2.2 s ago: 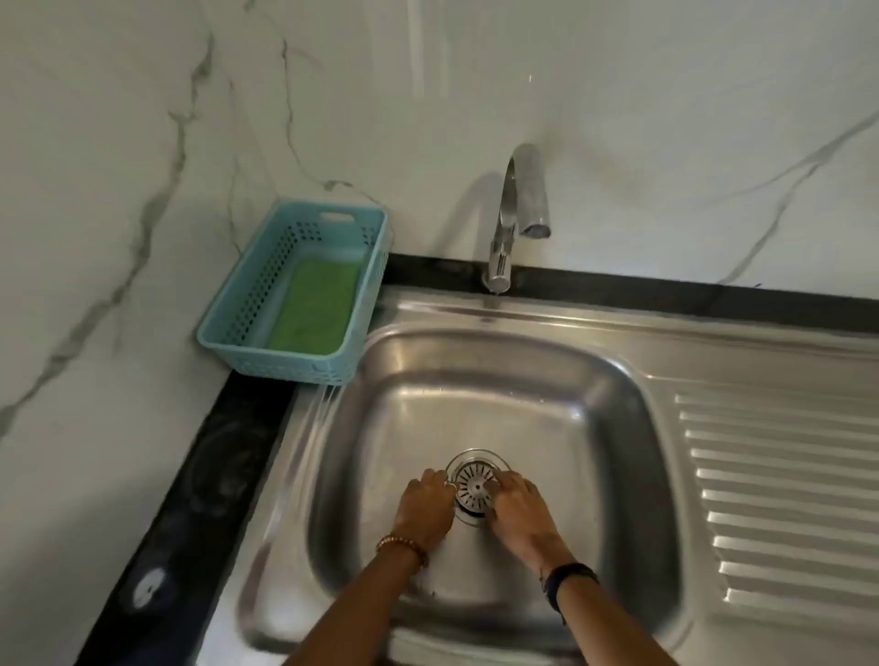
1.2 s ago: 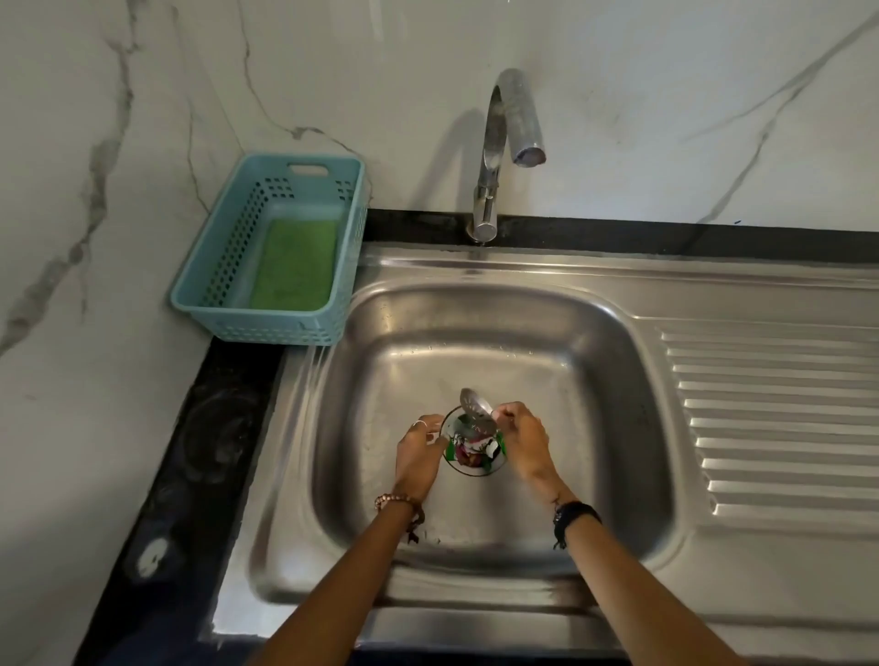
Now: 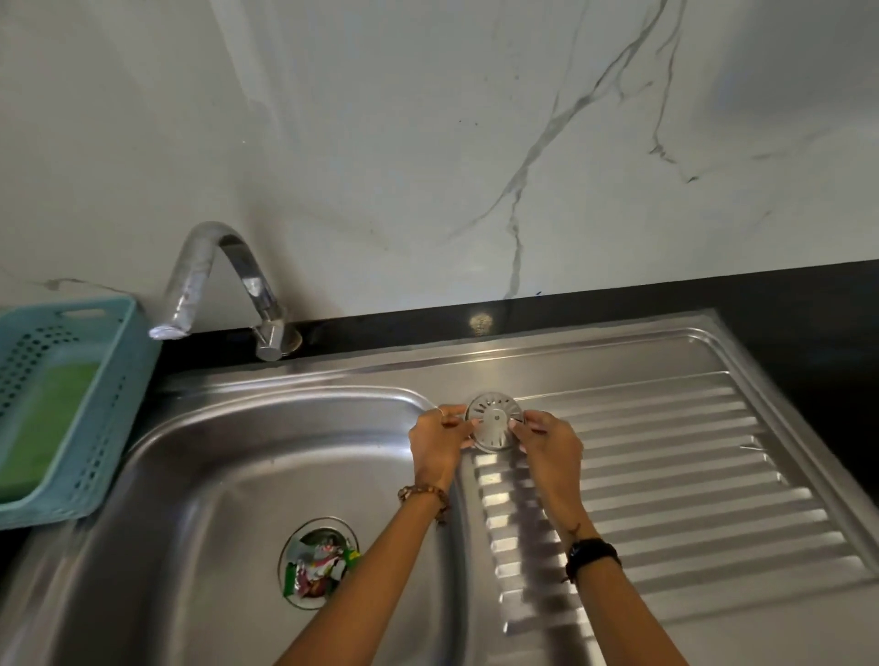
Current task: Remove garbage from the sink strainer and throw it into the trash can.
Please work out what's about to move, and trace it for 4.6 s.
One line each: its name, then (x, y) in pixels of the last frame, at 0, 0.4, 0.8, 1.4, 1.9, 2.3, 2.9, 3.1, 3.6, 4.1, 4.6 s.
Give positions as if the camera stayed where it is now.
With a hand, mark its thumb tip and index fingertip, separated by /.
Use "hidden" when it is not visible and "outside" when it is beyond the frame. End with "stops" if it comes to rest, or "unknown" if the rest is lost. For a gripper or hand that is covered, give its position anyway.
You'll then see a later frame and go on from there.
bunch of silver and green foil wrappers: (317, 564) (317, 564) (317, 564) (318, 561) (295, 547) (277, 555) outside outside outside outside hidden
left hand: (473, 423)/(465, 411) (464, 429)/(457, 420) (308, 552)/(313, 548) (293, 546)/(301, 543) (264, 536)/(275, 536) (249, 566)/(257, 561) outside outside outside outside outside
right hand: (516, 418)/(513, 411) (514, 412)/(524, 401) (348, 532)/(342, 528) (324, 567)/(332, 574) (314, 557)/(316, 569) (303, 570)/(302, 583) outside outside outside outside outside

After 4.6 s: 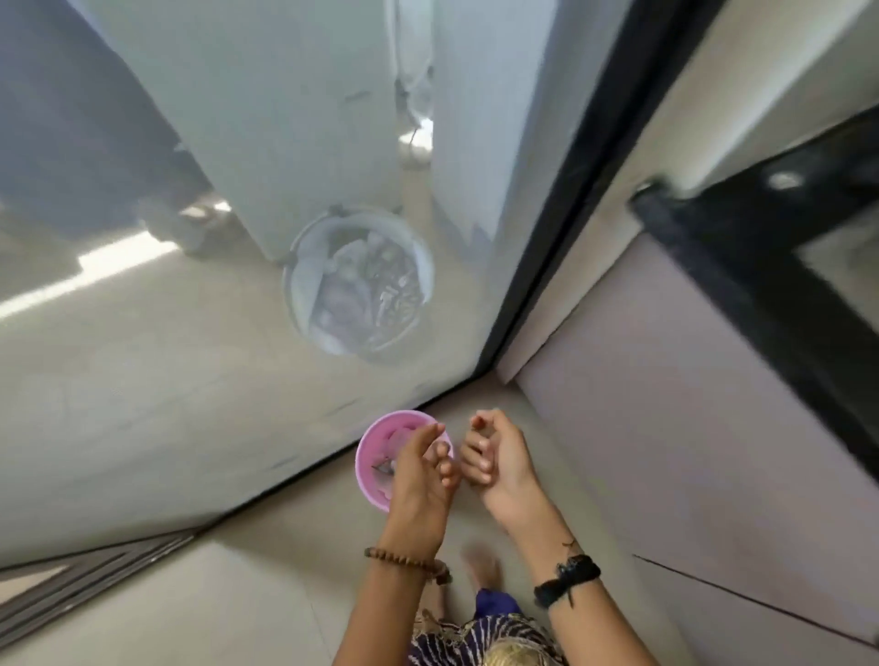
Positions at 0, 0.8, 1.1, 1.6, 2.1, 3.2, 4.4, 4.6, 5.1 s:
bunch of white, pink and green wrapper scraps: outside outside outside outside outside (408, 463) (400, 463) stops
left hand: (440, 428)/(443, 436) outside outside outside outside (389, 474)/(385, 470) (580, 437)/(588, 463) outside outside
right hand: (472, 418)/(477, 429) outside outside outside outside (409, 461)/(408, 466) (631, 429)/(649, 453) outside outside

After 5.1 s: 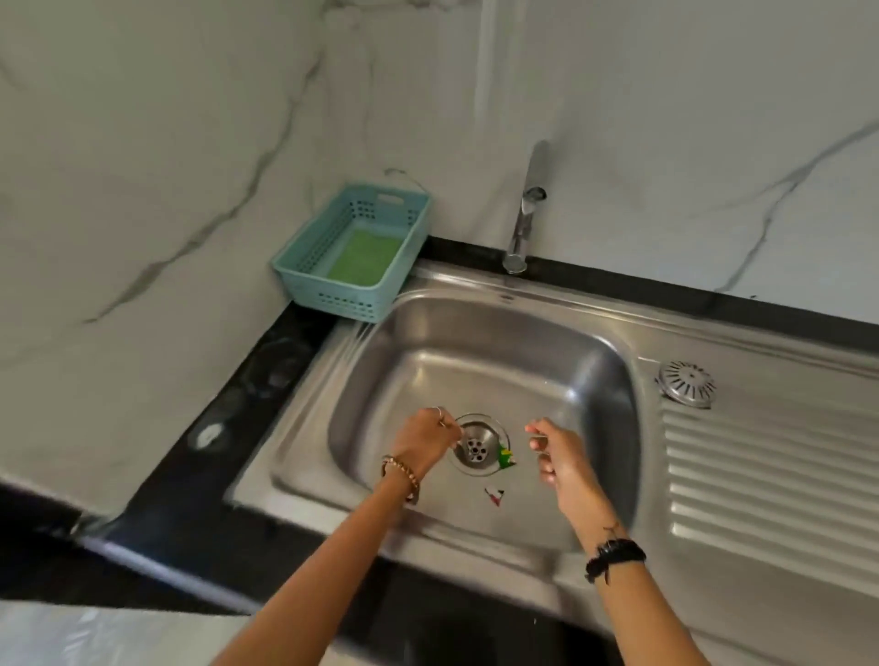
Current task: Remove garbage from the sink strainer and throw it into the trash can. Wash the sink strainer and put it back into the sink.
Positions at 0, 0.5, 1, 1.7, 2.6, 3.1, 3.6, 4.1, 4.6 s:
small green and white wrapper scraps: (504, 457) (505, 447) (497, 492) (425, 427) outside outside hidden hidden hidden
left hand: (459, 429)/(463, 438) (458, 444)/(461, 435) (456, 437)/(461, 438) (406, 439)/(409, 440) outside outside outside (513, 462)/(510, 480) (667, 379)/(678, 380)
right hand: (533, 428)/(522, 434) (501, 440)/(510, 441) (493, 483)/(502, 472) (423, 424)/(431, 420) outside outside outside (545, 445)/(538, 450) (683, 376)/(719, 360)

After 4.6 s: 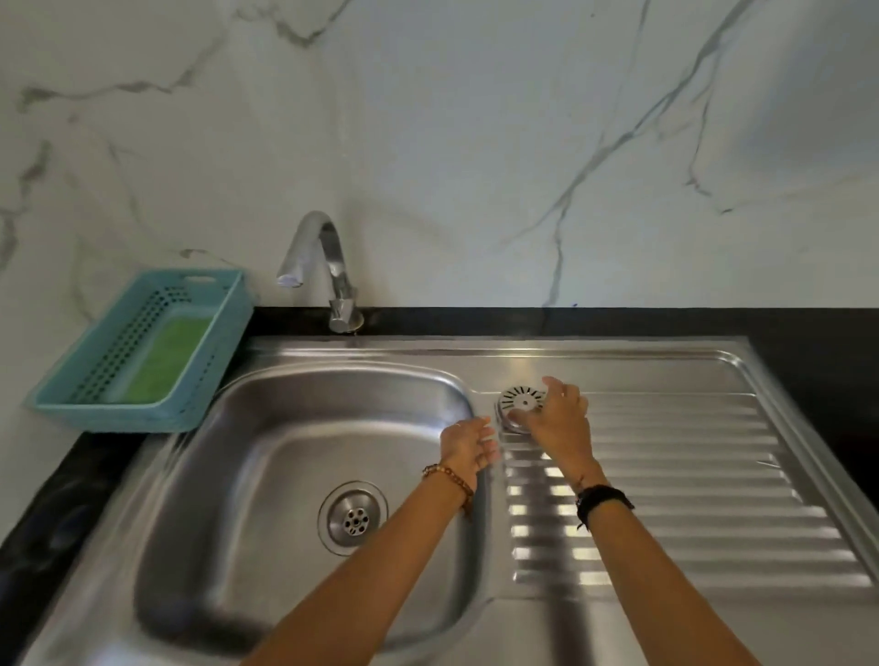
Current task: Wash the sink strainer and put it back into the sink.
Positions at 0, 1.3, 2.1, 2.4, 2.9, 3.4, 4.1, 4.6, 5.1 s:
round metal sink strainer: (522, 406) (350, 406) (344, 421) (343, 419) (347, 419) (331, 433) (342, 432) (347, 418) (336, 428)
left hand: (489, 421)/(494, 423) (326, 400)/(332, 397) (320, 433)/(331, 408) (318, 413)/(320, 390) (319, 423)/(325, 420) (321, 419)/(326, 411) (324, 415)/(339, 416) (325, 415)/(334, 393) (319, 427)/(325, 400)
right hand: (510, 410)/(543, 383) (334, 340)/(328, 300) (352, 407)/(349, 394) (348, 426)/(348, 410) (354, 407)/(346, 395) (356, 416)/(351, 407) (339, 437)/(326, 427) (322, 286)/(324, 280) (323, 403)/(328, 400)

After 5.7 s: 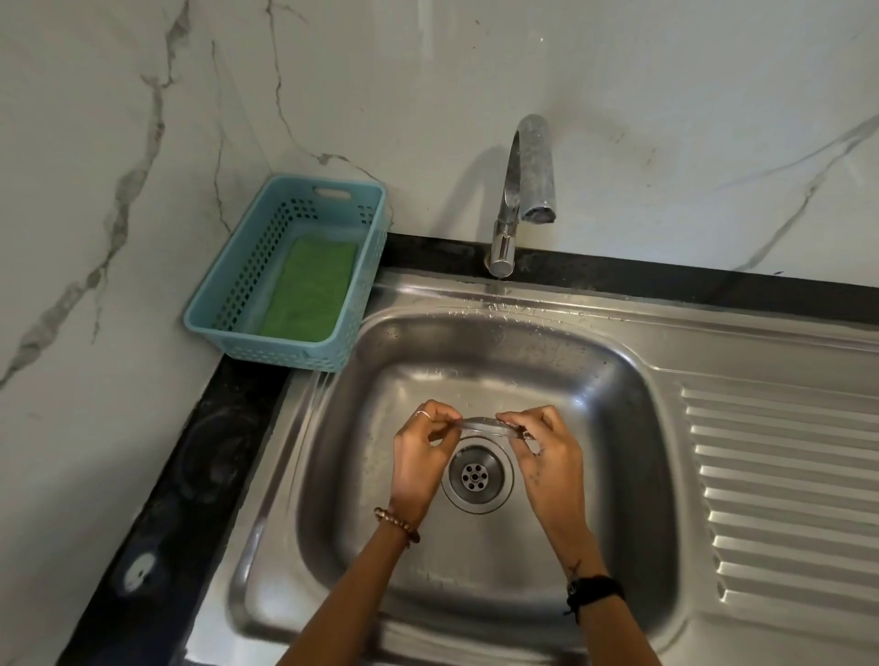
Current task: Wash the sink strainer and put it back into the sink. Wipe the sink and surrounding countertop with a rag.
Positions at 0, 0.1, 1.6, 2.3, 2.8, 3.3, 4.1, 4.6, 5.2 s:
round metal sink strainer: (482, 426) (482, 430) (469, 471) stops
green cleaning rag: (310, 288) (310, 288) (310, 288) (304, 284) (262, 216) (420, 283) (494, 413) (448, 359) (411, 315)
left hand: (456, 429)/(462, 422) (459, 429)/(456, 425) (465, 470)/(459, 437) (318, 340)/(281, 320) (312, 263)/(211, 191) (386, 196)/(431, 201) (450, 389)/(461, 382) unknown
right hand: (510, 431)/(504, 419) (508, 429)/(509, 424) (461, 462)/(454, 441) (311, 276)/(329, 253) (272, 145)/(282, 112) (492, 226)/(487, 193) (600, 390)/(540, 376) unknown

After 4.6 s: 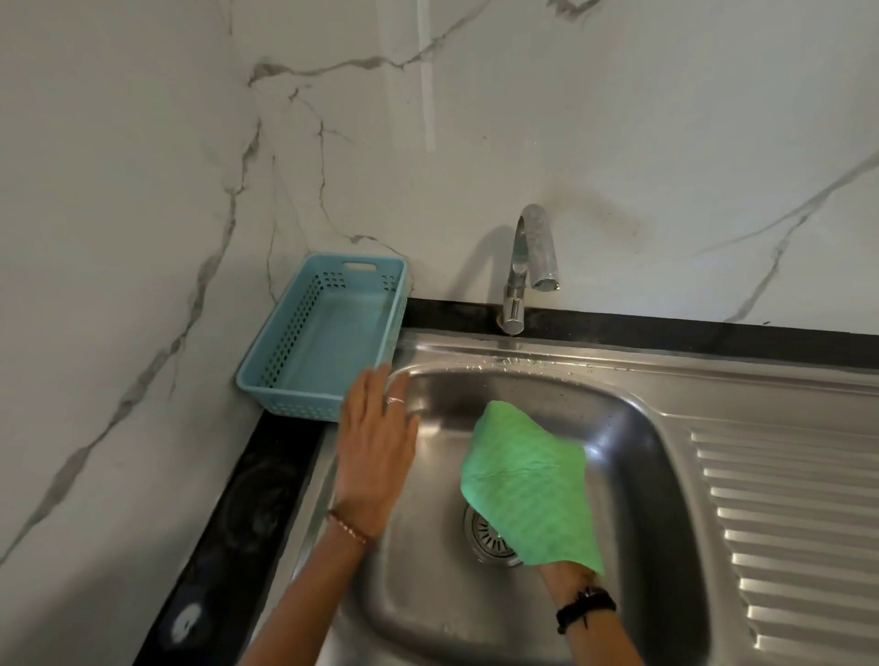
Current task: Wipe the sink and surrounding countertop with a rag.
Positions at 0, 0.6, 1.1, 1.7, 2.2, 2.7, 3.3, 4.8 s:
green cleaning rag: (470, 410) (433, 372) (398, 392) (475, 373) (513, 368) (497, 364) (552, 378) (778, 455)

